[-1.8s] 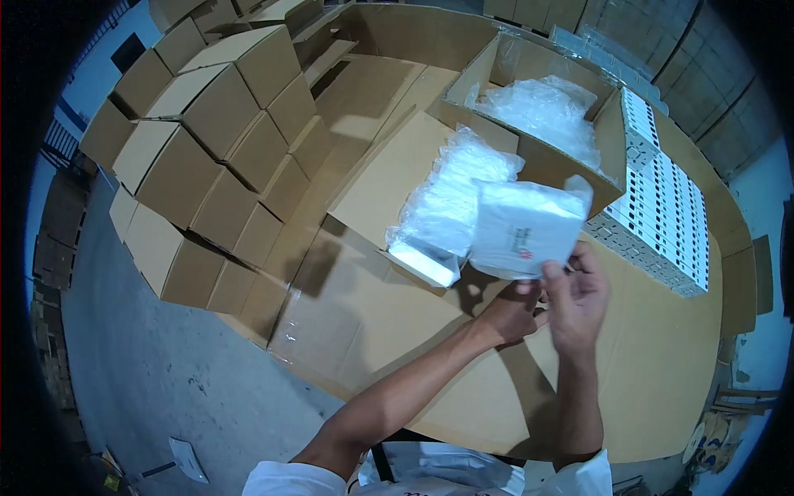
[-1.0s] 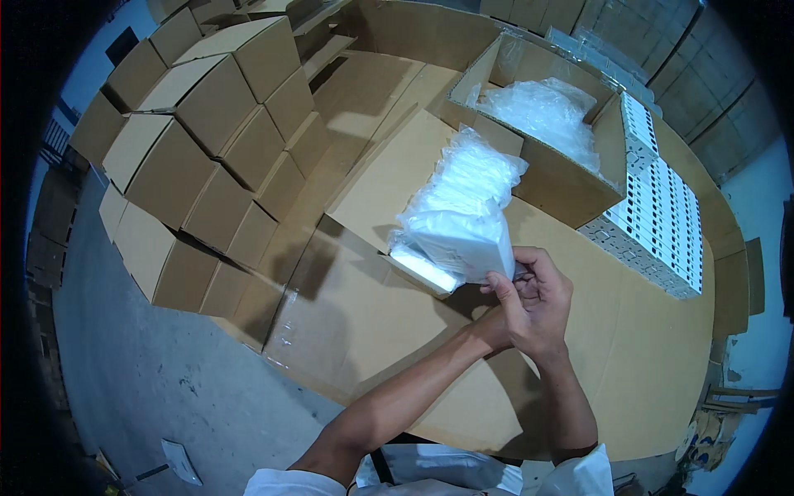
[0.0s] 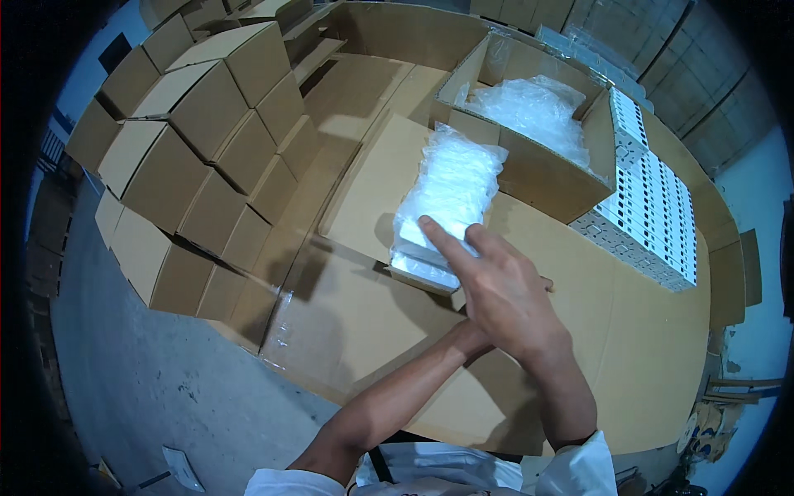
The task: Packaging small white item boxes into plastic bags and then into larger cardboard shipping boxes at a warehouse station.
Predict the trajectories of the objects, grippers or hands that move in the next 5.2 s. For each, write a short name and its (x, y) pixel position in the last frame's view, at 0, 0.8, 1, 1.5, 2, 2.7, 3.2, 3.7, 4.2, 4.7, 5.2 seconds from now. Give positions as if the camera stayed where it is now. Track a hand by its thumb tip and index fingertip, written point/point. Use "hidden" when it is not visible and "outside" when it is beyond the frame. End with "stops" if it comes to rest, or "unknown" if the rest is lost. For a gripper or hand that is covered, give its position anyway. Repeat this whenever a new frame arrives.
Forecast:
cardboard shipping box filled with bagged items: (432, 205) (423, 208) (427, 209) (466, 272) (472, 279) (585, 354) (619, 407) (638, 396) (646, 390) (639, 399) (642, 420)
left hand: (546, 315)/(547, 289) (534, 310)/(537, 287) (539, 312)/(543, 289) (528, 372)/(531, 345) (485, 325)/(382, 303) (507, 398)/(496, 334) (521, 421)/(530, 360) (523, 401)/(555, 380) (547, 370)/(571, 341) (582, 321)/(557, 256) (567, 381)/(573, 328)
right hand: (465, 277)/(430, 221) (407, 327)/(418, 246) (408, 333)/(415, 253) (463, 413)/(479, 336) (589, 458)/(614, 430) (589, 429)/(616, 402) (594, 432)/(626, 411) (610, 418)/(626, 404) (587, 428)/(601, 405) (580, 449)/(593, 426) (574, 451)/(589, 426)

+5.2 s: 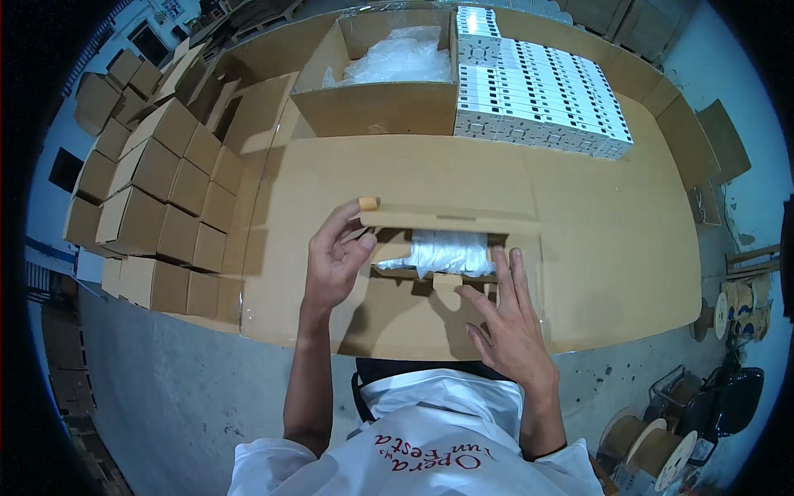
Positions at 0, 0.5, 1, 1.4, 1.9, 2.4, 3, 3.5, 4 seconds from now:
cardboard shipping box filled with bagged items: (449, 246) (452, 241) (458, 231) (453, 225) (448, 221) (451, 223) (463, 223) stops
left hand: (377, 237)/(367, 197) (386, 262)/(388, 244) (392, 259)/(392, 240) (391, 255)/(392, 237) (393, 254)/(389, 233) (407, 257)/(402, 232) (449, 272)/(451, 258) (446, 266)/(446, 257) (446, 266)/(449, 258)
right hand: (475, 327)/(463, 290) (472, 322)/(463, 290) (508, 281)/(513, 264) (507, 272)/(508, 257) (506, 268)/(504, 259) (501, 272)/(497, 255) (472, 280)/(470, 265) (468, 272)/(468, 264) (468, 267)/(470, 255)

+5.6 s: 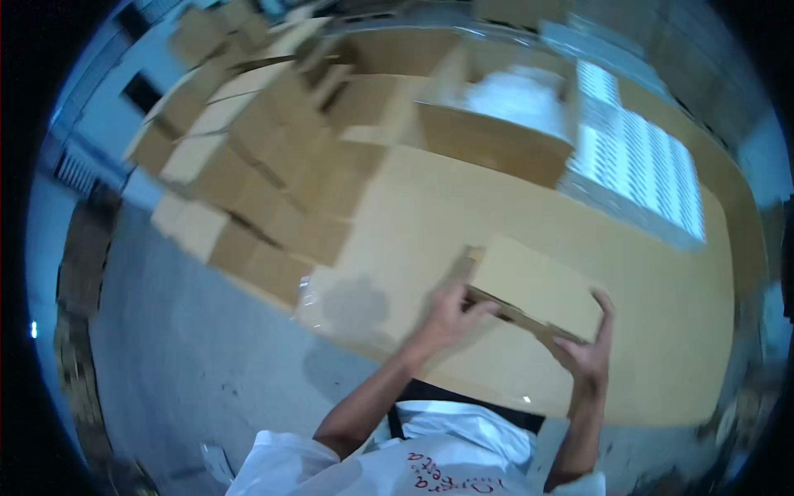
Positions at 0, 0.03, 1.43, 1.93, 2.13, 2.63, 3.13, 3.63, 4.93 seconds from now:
cardboard shipping box filled with bagged items: (536, 293) (537, 297) (182, 232) (192, 229) (192, 226) (193, 209) stops
empty open cardboard shipping box: (320, 44) (320, 44) (320, 44) (320, 44) (320, 44) (320, 44) (320, 44) (306, 52) outside
left hand: (490, 303)/(473, 258) (492, 307)/(475, 261) (367, 365)/(367, 346) (371, 359)/(367, 347) (366, 358)/(358, 342) (354, 356)/(346, 343) (359, 293)/(350, 274) (363, 26)/(350, 16) outside
right hand: (554, 336)/(592, 287) (555, 342)/(594, 295) (156, 300)/(146, 258) (168, 291)/(166, 252) (174, 292)/(168, 258) (179, 279)/(173, 245) (348, 278)/(356, 242) (502, 306)/(515, 280) (513, 299)/(519, 275)

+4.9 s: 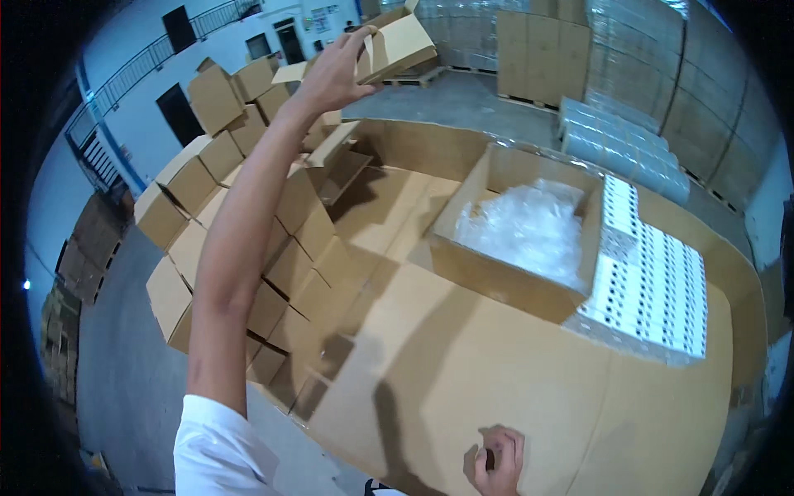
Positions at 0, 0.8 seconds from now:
empty open cardboard shipping box: (378, 52) (439, 391)
left hand: (379, 90)/(373, 35) (382, 415)/(407, 426)
right hand: (482, 455)/(490, 437) (459, 479)/(494, 448)

